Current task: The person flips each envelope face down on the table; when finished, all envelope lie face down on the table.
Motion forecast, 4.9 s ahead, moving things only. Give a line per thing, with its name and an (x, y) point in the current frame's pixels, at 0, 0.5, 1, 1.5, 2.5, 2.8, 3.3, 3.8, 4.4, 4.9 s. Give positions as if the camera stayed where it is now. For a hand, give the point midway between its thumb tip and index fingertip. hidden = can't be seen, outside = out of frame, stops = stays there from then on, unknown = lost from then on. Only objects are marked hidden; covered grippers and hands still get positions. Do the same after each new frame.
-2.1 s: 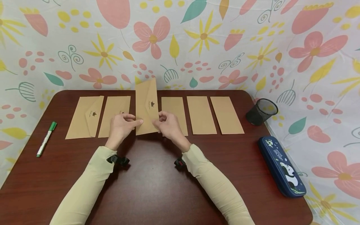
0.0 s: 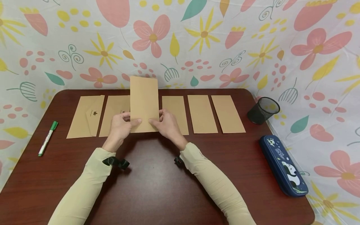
brown paper envelope: (145, 104) (146, 110) (146, 113) stops
left hand: (145, 118) (144, 121) (143, 125) (142, 126) (135, 116) (125, 113) (117, 113) (113, 113) (107, 114) (116, 115)
right hand: (160, 116) (161, 122) (161, 127) (160, 127) (151, 123) (138, 123) (127, 126) (129, 125) (136, 123) (136, 123)

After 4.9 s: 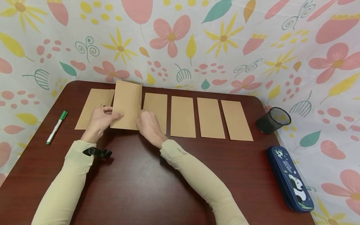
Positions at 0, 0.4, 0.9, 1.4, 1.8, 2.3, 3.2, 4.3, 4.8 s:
brown paper envelope: (127, 105) (127, 104) (127, 103) (128, 104) (129, 103) (125, 101) (124, 98) (125, 105) (125, 109)
left hand: (125, 111) (128, 112) (128, 112) (129, 114) (128, 113) (134, 107) (126, 108) (123, 114) (122, 114)
right hand: (146, 121) (144, 116) (144, 112) (144, 116) (141, 115) (134, 113) (133, 113) (139, 116) (142, 121)

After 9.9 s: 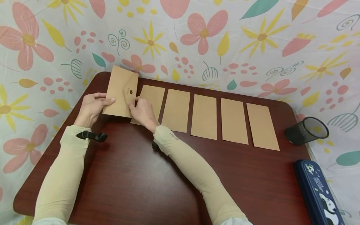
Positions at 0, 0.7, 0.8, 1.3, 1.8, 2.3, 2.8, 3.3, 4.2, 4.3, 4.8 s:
brown paper envelope: (121, 92) (124, 90) (123, 90) (124, 88) (116, 82) (116, 83) (116, 85) (117, 89) (120, 99) stops
left hand: (119, 97) (121, 99) (121, 100) (131, 96) (128, 97) (120, 97) (119, 97) (115, 99) (115, 108) stops
right hand: (137, 102) (136, 101) (135, 101) (132, 98) (122, 101) (121, 102) (132, 98) (133, 103) (133, 111) stops

